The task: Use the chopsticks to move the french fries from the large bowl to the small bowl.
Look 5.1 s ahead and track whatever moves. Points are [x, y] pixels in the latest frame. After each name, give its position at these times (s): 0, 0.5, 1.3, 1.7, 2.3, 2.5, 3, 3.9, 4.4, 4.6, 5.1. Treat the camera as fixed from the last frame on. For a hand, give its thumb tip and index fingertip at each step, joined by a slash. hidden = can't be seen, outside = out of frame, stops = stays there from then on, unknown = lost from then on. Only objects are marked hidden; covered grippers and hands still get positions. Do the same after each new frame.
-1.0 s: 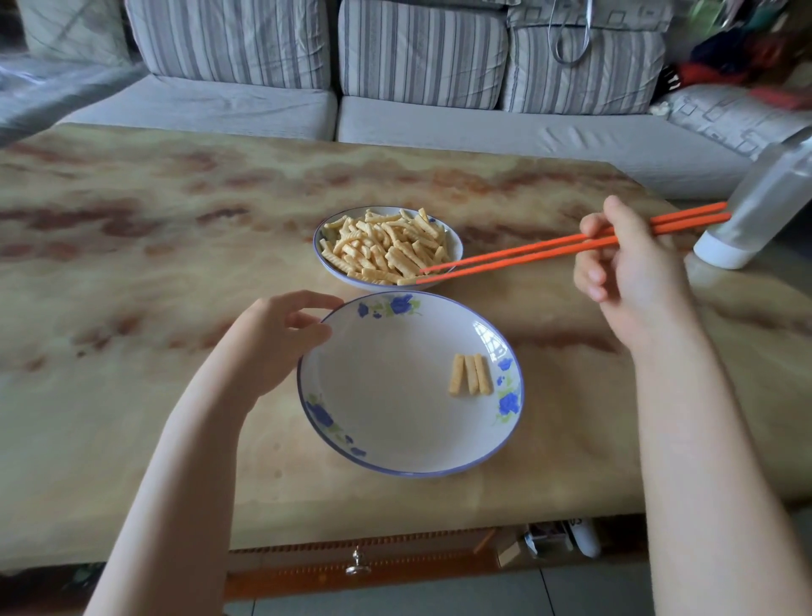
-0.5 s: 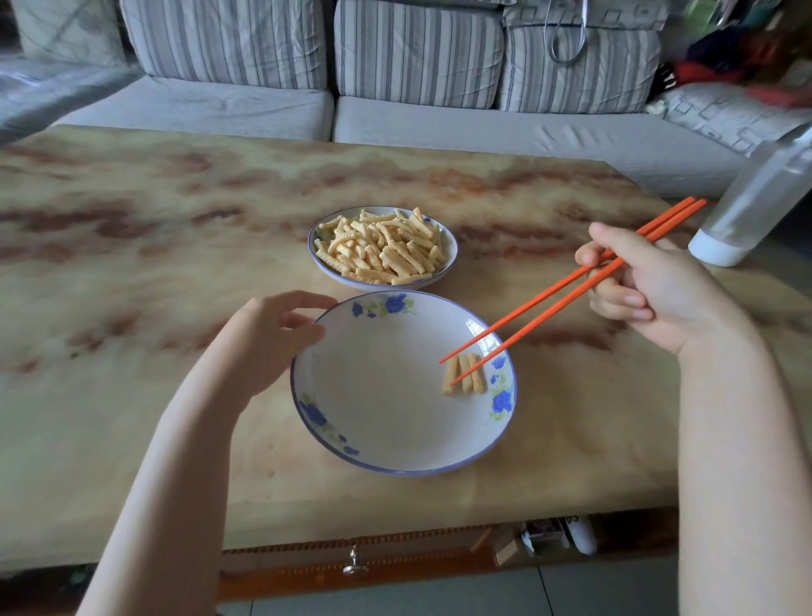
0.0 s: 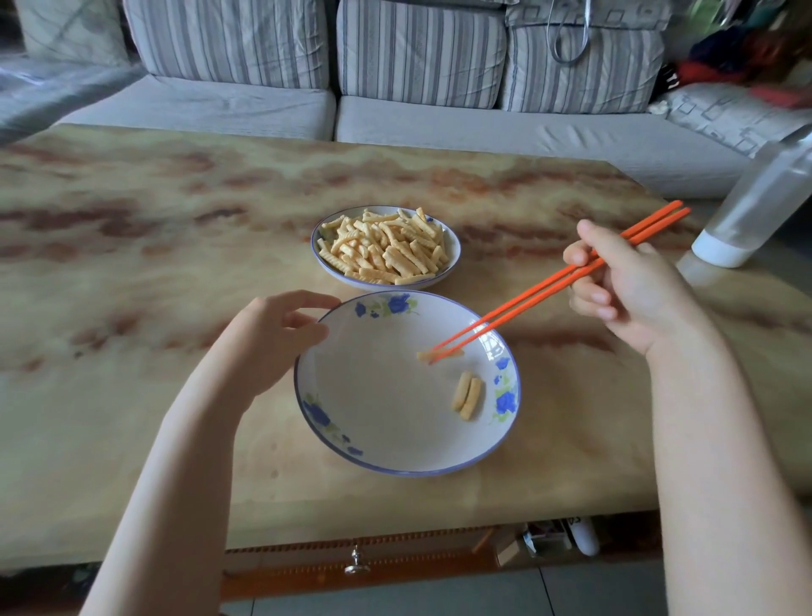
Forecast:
pair of orange chopsticks: [561, 281] [554, 229] [547, 226] [586, 274] [592, 281] [586, 287] [572, 246] [555, 244] [576, 302] [572, 306] [553, 269]
french fry: [440, 356] [418, 235] hidden hidden hidden hidden hidden hidden hidden hidden hidden
french fry: [461, 391] [461, 391] [461, 391] [461, 391] [461, 391] [460, 387] [422, 292] hidden hidden hidden hidden
french fry: [472, 399] [472, 399] [472, 399] [472, 399] [472, 399] [472, 399] [472, 399] [472, 399] [472, 399] [467, 405] [419, 336]
right hand: [578, 223]/[586, 256] [590, 204]/[578, 226] [578, 195]/[552, 224] [599, 213]/[604, 252] [604, 220]/[608, 257] [592, 228]/[597, 267] [602, 198]/[607, 224] [593, 200]/[585, 228] [585, 237]/[593, 277] [577, 242]/[585, 282] [573, 214]/[584, 245]

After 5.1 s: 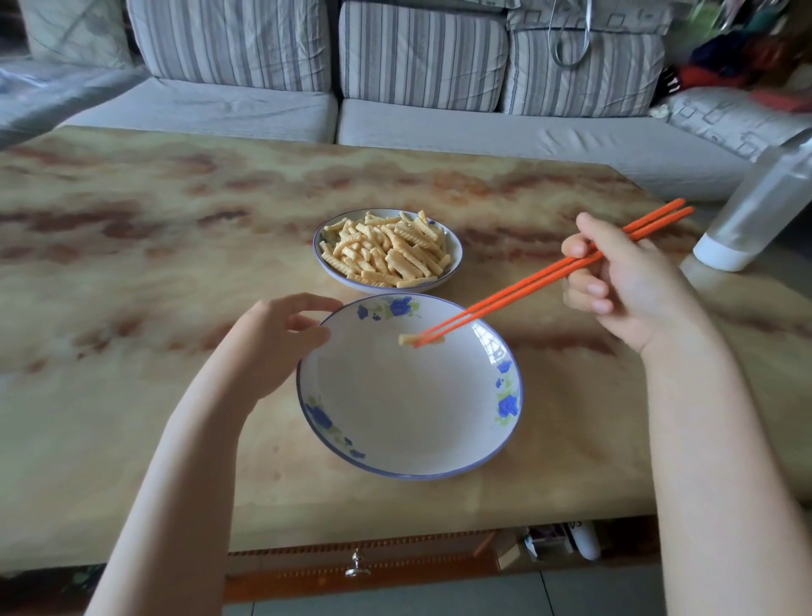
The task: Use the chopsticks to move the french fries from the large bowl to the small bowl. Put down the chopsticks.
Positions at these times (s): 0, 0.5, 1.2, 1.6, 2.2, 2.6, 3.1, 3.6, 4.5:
pair of orange chopsticks: [554, 273] [540, 232] [523, 235] [539, 229] [541, 237] [517, 264] [548, 303] [545, 342] [549, 357]
french fry: [421, 339] [403, 238] hidden hidden hidden hidden hidden hidden hidden
left hand: [325, 336]/[350, 311] [327, 334]/[350, 309] [324, 334]/[349, 309] [327, 333]/[350, 308] [406, 267]/[423, 273] [485, 230]/[504, 226] [549, 269]/[557, 280] [547, 339]/[533, 299] [557, 365]/[543, 323]
right hand: [575, 218]/[586, 249] [572, 208]/[551, 229] [550, 206]/[523, 232] [580, 187]/[546, 223] [585, 195]/[542, 236] [556, 223]/[516, 255] [583, 364]/[570, 370] [544, 386]/[580, 392] [549, 386]/[573, 359]

